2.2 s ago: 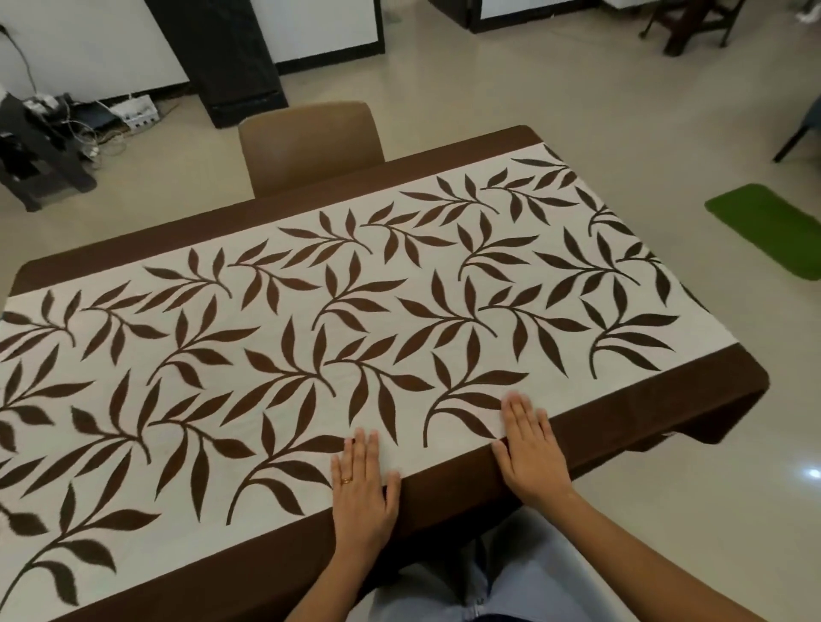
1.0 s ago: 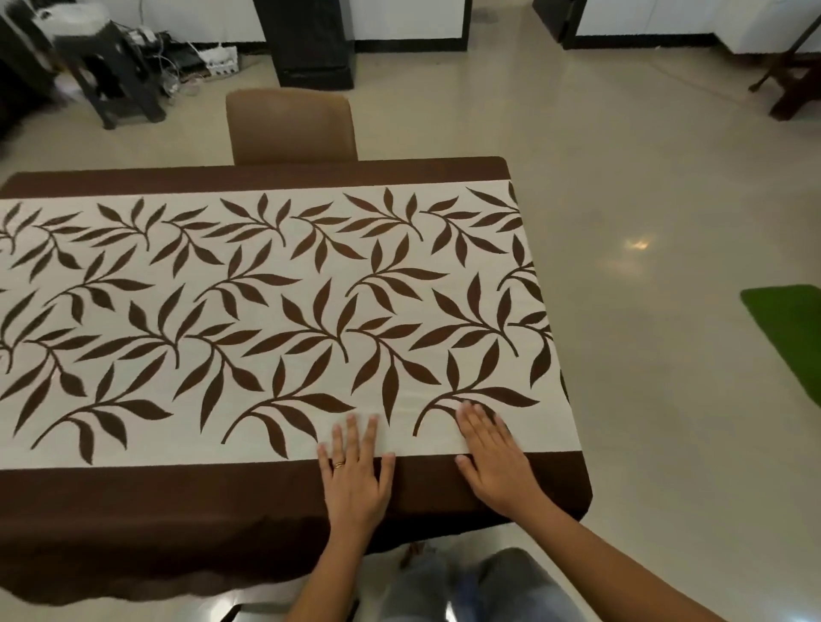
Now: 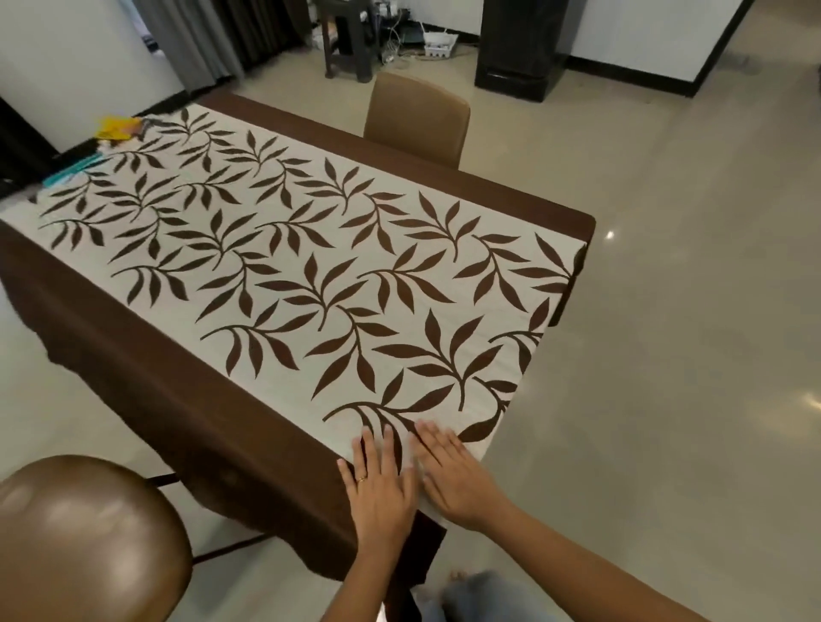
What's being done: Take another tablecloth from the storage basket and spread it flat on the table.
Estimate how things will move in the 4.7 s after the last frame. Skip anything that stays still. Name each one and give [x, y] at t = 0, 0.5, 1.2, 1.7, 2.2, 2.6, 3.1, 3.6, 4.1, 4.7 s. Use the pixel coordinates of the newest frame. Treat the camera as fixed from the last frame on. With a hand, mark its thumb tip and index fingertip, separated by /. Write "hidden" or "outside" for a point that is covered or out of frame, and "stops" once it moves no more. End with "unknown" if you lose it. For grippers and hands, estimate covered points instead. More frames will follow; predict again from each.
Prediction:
left hand: [406, 463]/[384, 430] [459, 436]/[436, 411] [472, 387]/[441, 379] [477, 380]/[438, 374] [521, 304]/[489, 292] [524, 261]/[496, 264] [524, 267]/[494, 265] [540, 235]/[515, 241] [542, 220]/[522, 235] [534, 218]/[523, 240]
right hand: [421, 472]/[413, 432] [471, 427]/[456, 393] [477, 380]/[458, 354] [526, 278]/[512, 259] [541, 243]/[522, 231] [530, 266]/[506, 256] [546, 226]/[524, 220] [552, 232]/[524, 228] [542, 224]/[517, 226] [486, 183]/[460, 194]

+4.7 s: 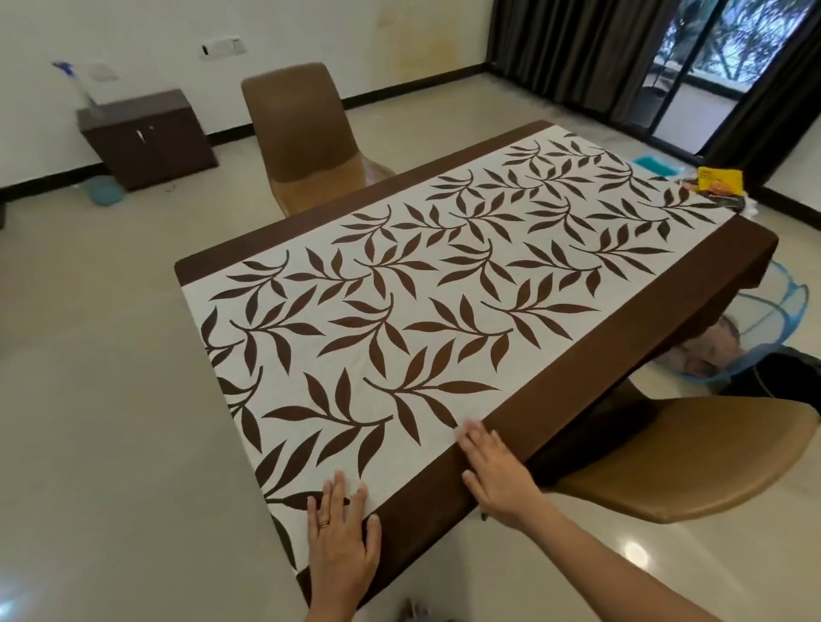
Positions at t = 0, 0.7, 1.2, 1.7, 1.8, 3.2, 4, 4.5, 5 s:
left hand: [373, 514]/[363, 493] [413, 484]/[389, 453] [523, 404]/[498, 382] [524, 409]/[497, 384] [528, 403]/[497, 381] [663, 292]/[630, 280] [682, 236]/[652, 228] [677, 217]/[652, 207] [751, 211]/[713, 214]
right hand: [460, 467]/[459, 425] [549, 385]/[535, 358] [529, 417]/[512, 390] [605, 339]/[590, 315] [606, 339]/[593, 314] [701, 246]/[688, 228] [707, 200]/[696, 188] [703, 204]/[698, 190] [738, 195]/[740, 186]

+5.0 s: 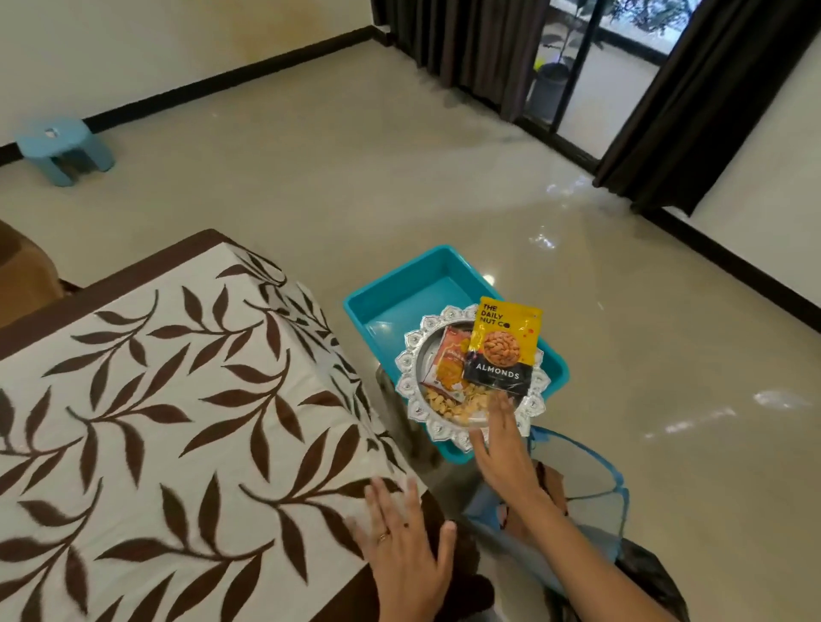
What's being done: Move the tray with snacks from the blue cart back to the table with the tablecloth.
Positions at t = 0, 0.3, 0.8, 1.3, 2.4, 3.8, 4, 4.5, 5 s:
ornate silver tray: [470, 380] [470, 380] [471, 376] [445, 318] outside outside stops
yellow almond packet: [502, 346] [502, 346] [502, 346] [502, 346] [502, 346] outside outside outside [131, 493]
small orange snack packet: [448, 363] [448, 363] [448, 363] [448, 363] [448, 363] outside outside outside [42, 551]
left hand: [446, 514]/[409, 482] [460, 406]/[428, 380] [431, 389]/[398, 362] [386, 348]/[349, 311] outside outside outside outside [4, 592]/outside
right hand: [471, 426]/[489, 393] [511, 396]/[535, 371] [519, 388]/[549, 359] [506, 324]/[533, 282] outside outside outside outside [170, 513]/[178, 474]

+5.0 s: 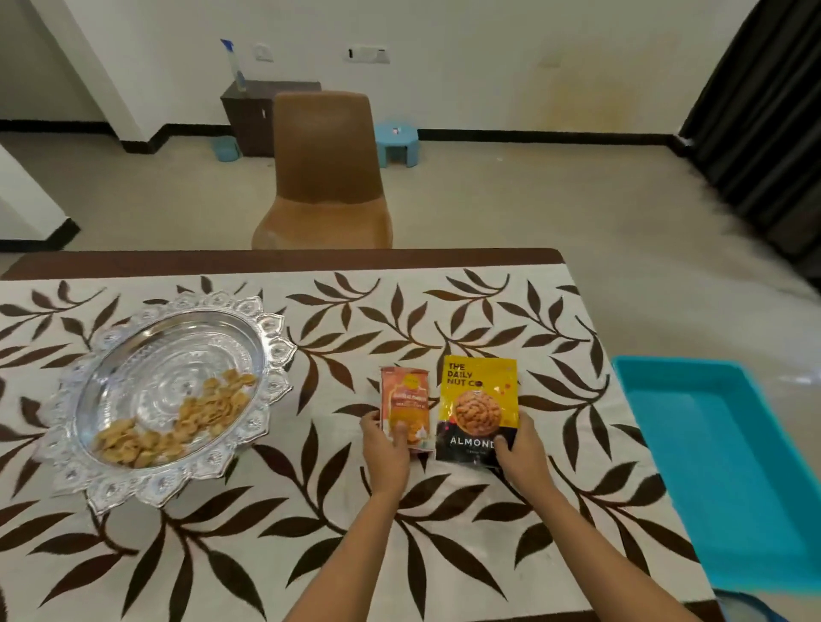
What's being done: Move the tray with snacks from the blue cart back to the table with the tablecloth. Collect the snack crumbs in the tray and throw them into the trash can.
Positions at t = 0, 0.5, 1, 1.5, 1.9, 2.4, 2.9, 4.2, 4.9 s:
large handful of snack crumbs: [177, 423] [177, 423] [177, 423] [171, 432] [161, 440] [152, 449] [123, 404] [63, 427] [166, 389]
left hand: [400, 419]/[385, 413] [427, 437]/[421, 403] [280, 368]/[271, 342] [117, 443]/[121, 436] [101, 445]/[107, 421] [65, 430]/[74, 406] [93, 377]/[120, 354] [41, 409]/[45, 394] [143, 375]/[168, 356]
right hand: [499, 442]/[508, 418] [451, 433]/[458, 393] [316, 351]/[319, 323] [203, 406]/[205, 386] [148, 417]/[166, 378] [137, 433]/[137, 419] [106, 373]/[95, 391] [124, 420]/[140, 404] [189, 355]/[171, 371]

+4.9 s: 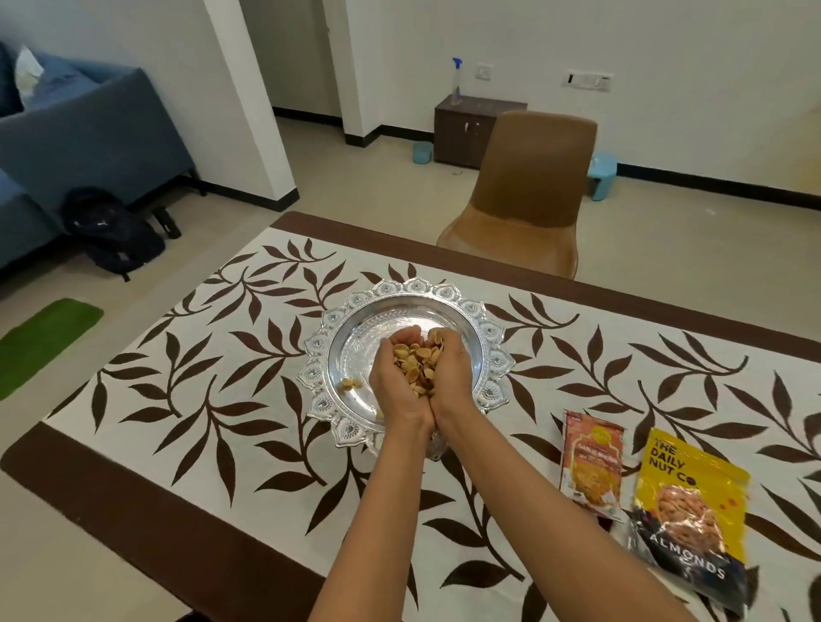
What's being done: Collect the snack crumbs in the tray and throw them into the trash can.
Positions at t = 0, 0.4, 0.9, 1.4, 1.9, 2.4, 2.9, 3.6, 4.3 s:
large handful of snack crumbs: [417, 363] [577, 415] outside outside outside outside outside hidden hidden
left hand: [398, 343]/[423, 334] [562, 384]/[594, 383] outside outside outside outside outside outside outside
right hand: [437, 338]/[423, 348] [606, 390]/[596, 401] outside unknown

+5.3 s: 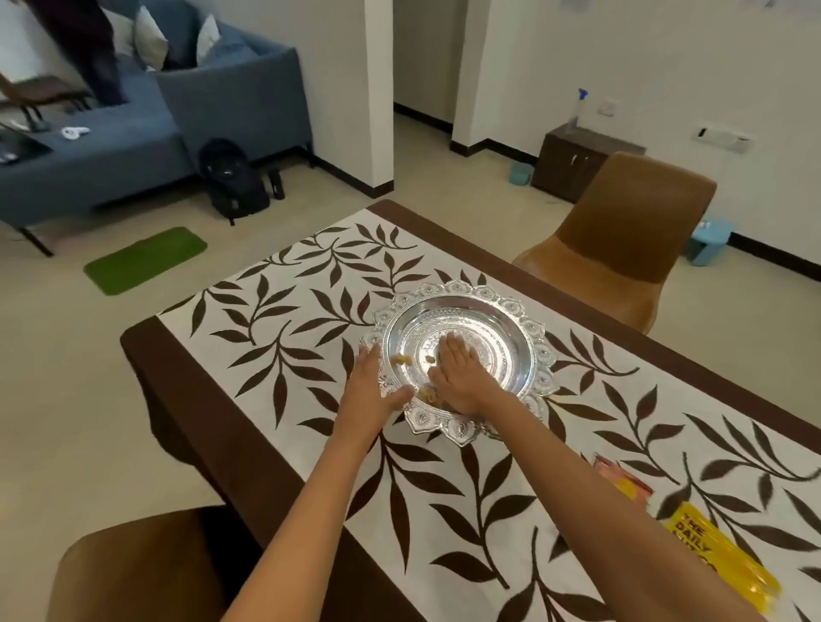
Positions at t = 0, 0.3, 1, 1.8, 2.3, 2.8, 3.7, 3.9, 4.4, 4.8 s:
small handful of snack crumbs: [421, 377] [417, 378] [447, 412] hidden hidden hidden hidden hidden [461, 358] [451, 355]
left hand: [417, 385]/[381, 343] [415, 384]/[380, 339] [408, 377]/[377, 339] [449, 383]/[437, 356] [494, 411]/[492, 388] [484, 415]/[491, 405] [481, 394]/[495, 398] [485, 390]/[492, 390] [458, 352]/[459, 345] [450, 341]/[450, 343]
right hand: [431, 369]/[444, 339] [410, 355]/[405, 333] [432, 401]/[445, 412] [532, 340]/[536, 355] [539, 343]/[534, 364] [532, 344]/[528, 365] [529, 344]/[525, 366] [529, 343]/[525, 364] [478, 332]/[469, 332] [464, 327]/[452, 328]

